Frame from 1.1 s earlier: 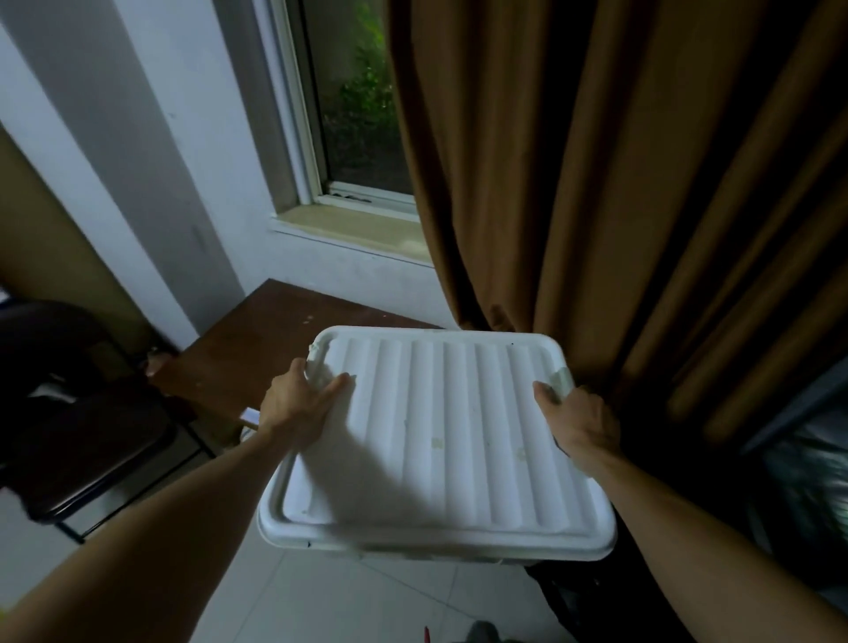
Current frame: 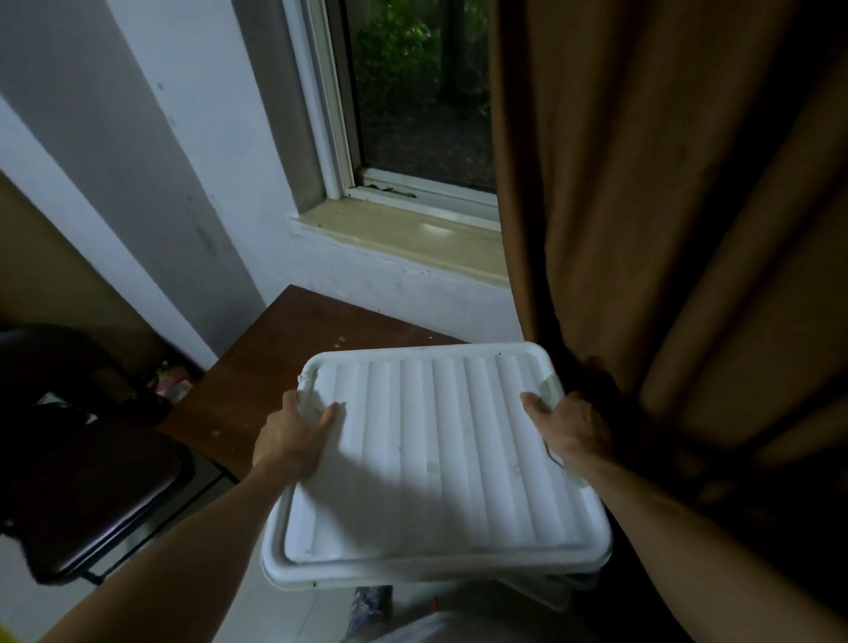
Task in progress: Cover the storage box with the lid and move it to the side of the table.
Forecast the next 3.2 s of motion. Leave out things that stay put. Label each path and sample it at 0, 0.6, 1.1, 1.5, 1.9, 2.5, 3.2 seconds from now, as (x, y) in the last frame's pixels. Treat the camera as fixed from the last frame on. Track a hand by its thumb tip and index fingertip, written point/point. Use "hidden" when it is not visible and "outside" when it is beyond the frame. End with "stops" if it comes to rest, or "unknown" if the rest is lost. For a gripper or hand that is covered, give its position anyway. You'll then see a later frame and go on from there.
white plastic storage box with ribbed lid: (432, 455) (382, 406) (368, 380) (360, 373) (351, 366) (337, 359) (336, 355)
left hand: (338, 404)/(301, 400) (326, 340)/(304, 330) (320, 320)/(299, 311) (311, 315)/(289, 311) (306, 308)/(285, 304) (290, 305)/(270, 294) (286, 304)/(266, 288)
right hand: (528, 395)/(564, 414) (475, 401)/(525, 421) (452, 379)/(494, 398) (443, 371)/(487, 388) (434, 365)/(474, 383) (421, 360)/(455, 376) (420, 361)/(459, 368)

